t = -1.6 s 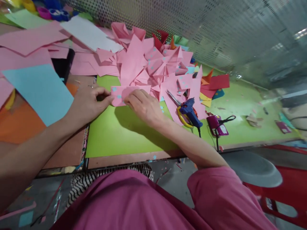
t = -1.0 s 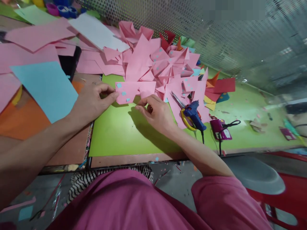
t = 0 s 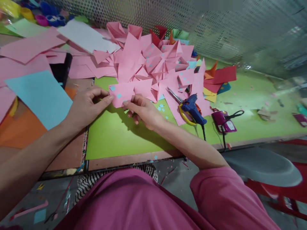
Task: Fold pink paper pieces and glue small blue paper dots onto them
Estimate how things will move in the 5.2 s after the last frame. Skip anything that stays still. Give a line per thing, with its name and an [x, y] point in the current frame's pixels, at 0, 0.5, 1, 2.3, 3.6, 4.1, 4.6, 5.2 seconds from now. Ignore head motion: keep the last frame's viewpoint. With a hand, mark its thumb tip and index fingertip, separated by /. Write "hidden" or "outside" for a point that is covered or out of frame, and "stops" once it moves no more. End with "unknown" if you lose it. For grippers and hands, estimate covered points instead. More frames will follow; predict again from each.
folded pink paper with blue dots: [130, 91] [129, 92] [122, 94] [126, 97] stops
blue hot glue gun: [193, 108] [193, 108] [192, 108] [157, 100] [156, 102] [156, 104] [190, 102] [199, 108]
left hand: [113, 97]/[111, 100] [113, 98]/[111, 101] [105, 88]/[101, 82] [122, 88]/[122, 89] [122, 88]/[121, 90] [123, 89]/[122, 90] [125, 90]/[122, 91] [125, 92]/[119, 91]
right hand: [118, 101]/[125, 104] [119, 103]/[125, 105] [201, 110]/[200, 99] [156, 107]/[150, 111] [153, 108]/[152, 110] [151, 109]/[150, 111] [181, 110]/[185, 103] [172, 111]/[169, 112]

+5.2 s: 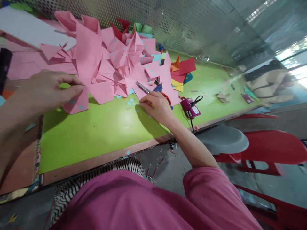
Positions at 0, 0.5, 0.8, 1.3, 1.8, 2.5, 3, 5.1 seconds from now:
small blue paper dot: hidden hidden [132, 100] [117, 95] [100, 90] [99, 91] hidden [93, 94]
left hand: [84, 87]/[81, 88] [83, 88]/[82, 88] [83, 88]/[82, 88] [84, 88]/[87, 90] [84, 86]/[87, 90] [86, 88]/[92, 89] [87, 88]/[90, 90] unknown
right hand: [141, 103]/[140, 104] [137, 103]/[134, 104] [132, 99]/[131, 100] [99, 90]/[98, 92] [109, 95]/[101, 93] [101, 101]/[93, 94] [105, 98]/[93, 93] [137, 100]/[134, 101]

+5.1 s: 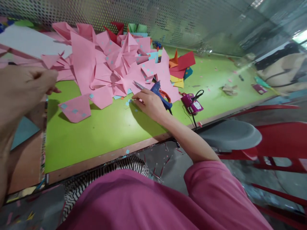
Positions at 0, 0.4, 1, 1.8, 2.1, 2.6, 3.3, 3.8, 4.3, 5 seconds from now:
blue hot glue gun: [159, 93] [157, 95] [132, 102] [121, 106] [119, 106] [117, 106] [114, 107] [114, 109] [150, 94] [155, 96]
right hand: [135, 99]/[132, 100] [154, 100]/[157, 89] [132, 114]/[133, 110] [118, 118]/[121, 116] [117, 117]/[122, 117] [116, 117]/[119, 116] [116, 117]/[122, 116] [116, 118]/[121, 117] [147, 103]/[153, 96] [132, 100]/[130, 101]

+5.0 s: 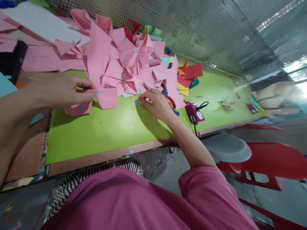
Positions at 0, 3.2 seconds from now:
right hand: [140, 101]/[138, 101] [112, 108]/[105, 99]

